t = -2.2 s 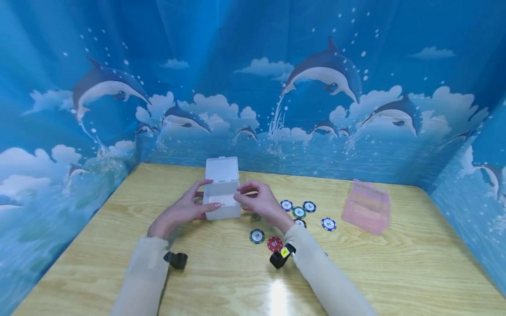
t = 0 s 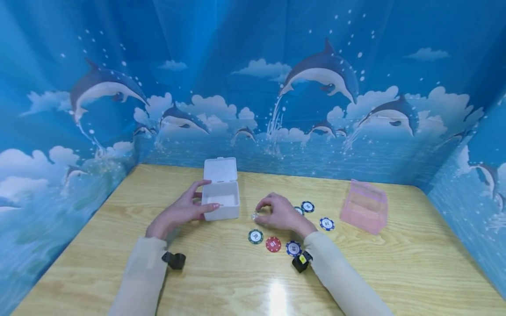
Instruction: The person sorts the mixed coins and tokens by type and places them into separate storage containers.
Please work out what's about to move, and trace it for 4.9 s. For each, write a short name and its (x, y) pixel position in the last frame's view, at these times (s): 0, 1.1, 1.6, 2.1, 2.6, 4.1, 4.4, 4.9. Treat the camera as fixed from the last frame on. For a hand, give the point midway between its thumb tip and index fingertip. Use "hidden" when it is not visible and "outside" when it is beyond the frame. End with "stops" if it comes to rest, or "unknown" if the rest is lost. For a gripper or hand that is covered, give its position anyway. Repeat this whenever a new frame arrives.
silver coin: (255, 217) (256, 215) (257, 211) (259, 207) (257, 199) (237, 193) (236, 193) hidden
right hand: (254, 217) (253, 217) (256, 212) (257, 206) (256, 198) (237, 191) stops

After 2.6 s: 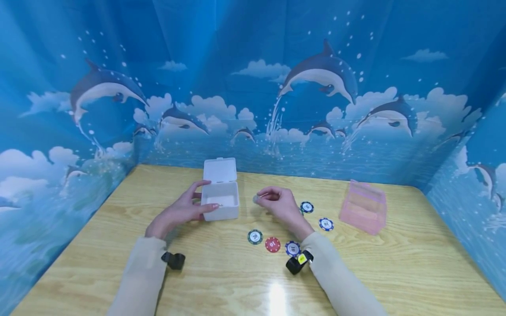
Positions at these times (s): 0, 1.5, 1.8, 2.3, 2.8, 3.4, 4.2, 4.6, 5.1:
silver coin: (257, 199) (236, 193) (236, 194) hidden hidden hidden hidden hidden hidden
left hand: (212, 192) (212, 192) (212, 192) (212, 192) (213, 192) (203, 191) (202, 194) unknown
right hand: (256, 198) (237, 191) (235, 191) (237, 190) (238, 196) (243, 195) (272, 192) unknown

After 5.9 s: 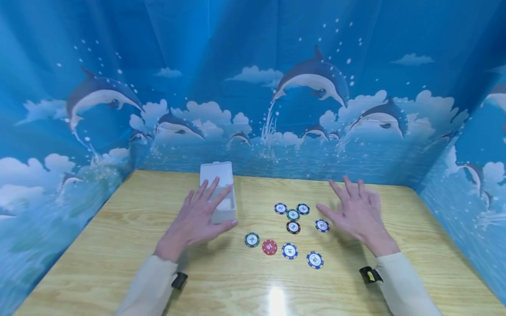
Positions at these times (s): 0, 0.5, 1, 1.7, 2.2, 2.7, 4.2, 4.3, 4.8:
pink translucent plastic box: (365, 202) (365, 202) (365, 202) (365, 202) (357, 208) (354, 210) stops
left hand: (232, 203) (245, 207) (263, 212) (292, 230) (313, 245) (316, 252) (315, 261) (317, 261) (311, 266)
right hand: (325, 193) (344, 193) (363, 194) (377, 206) (376, 212) stops

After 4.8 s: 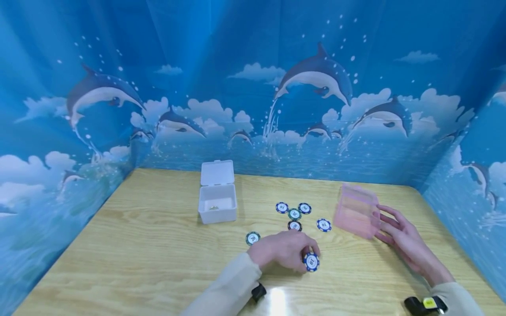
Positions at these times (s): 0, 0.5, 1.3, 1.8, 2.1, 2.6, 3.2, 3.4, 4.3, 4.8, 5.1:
blue and white poker chip: (311, 262) (316, 248) (327, 226) (335, 219) (342, 215) (344, 215) (339, 216) (340, 221) stops
left hand: (312, 266) (318, 253) (331, 229) (338, 221) (345, 218) (347, 219) (346, 219) (341, 218) (326, 226) stops

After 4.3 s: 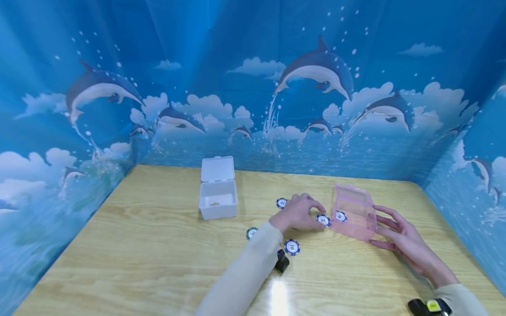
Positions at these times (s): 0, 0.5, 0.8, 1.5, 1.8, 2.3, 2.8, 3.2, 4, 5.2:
blue and white poker chip: (323, 219) (323, 220) (322, 220) (321, 219) (320, 220) (319, 220) (320, 218) (320, 211) (337, 207) (358, 230)
left hand: (326, 222) (325, 222) (325, 223) (323, 222) (322, 224) (323, 225) (324, 223) (325, 215) (341, 211) (338, 211)

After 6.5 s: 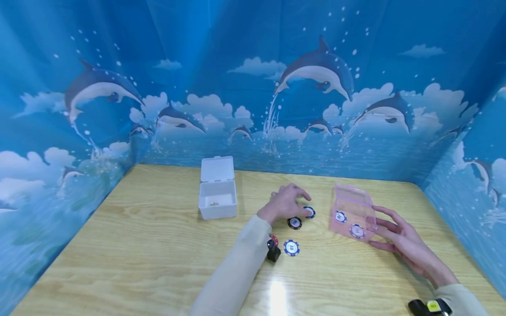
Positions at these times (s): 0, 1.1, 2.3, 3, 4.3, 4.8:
dark navy and white poker chip: (309, 212) (309, 211) (307, 213) (310, 206) (331, 205) (342, 210)
left hand: (312, 207) (310, 212) (309, 216) (313, 208) (334, 208) (345, 213)

